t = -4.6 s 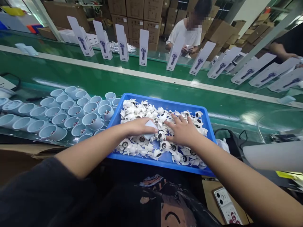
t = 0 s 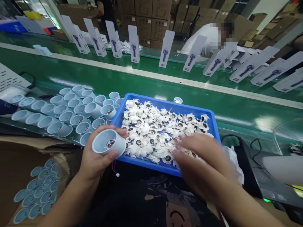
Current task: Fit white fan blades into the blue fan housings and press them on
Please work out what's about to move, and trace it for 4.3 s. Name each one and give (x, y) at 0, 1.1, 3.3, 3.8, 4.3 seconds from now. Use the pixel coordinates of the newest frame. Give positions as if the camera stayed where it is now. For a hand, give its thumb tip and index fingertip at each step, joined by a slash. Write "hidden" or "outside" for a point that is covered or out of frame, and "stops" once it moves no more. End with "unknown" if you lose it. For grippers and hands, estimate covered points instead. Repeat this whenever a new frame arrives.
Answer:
light blue fan housing: (109, 143) (143, 151) (159, 149) (161, 146) (167, 171)
white fan blade: hidden (148, 150) (159, 148) (161, 144) (166, 173)
left hand: (121, 151)/(115, 130) (149, 159)/(151, 141) (169, 162)/(165, 134) (174, 167)/(163, 135) (171, 181)/(178, 160)
right hand: (152, 134)/(155, 132) (150, 153)/(148, 147) unknown

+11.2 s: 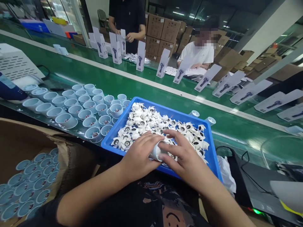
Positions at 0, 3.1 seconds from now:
light blue fan housing: (158, 150) (167, 105)
white fan blade: (161, 149) (167, 105)
left hand: (161, 155)/(166, 141) (152, 161)/(156, 143)
right hand: (163, 157)/(159, 152) (165, 132)/(162, 125)

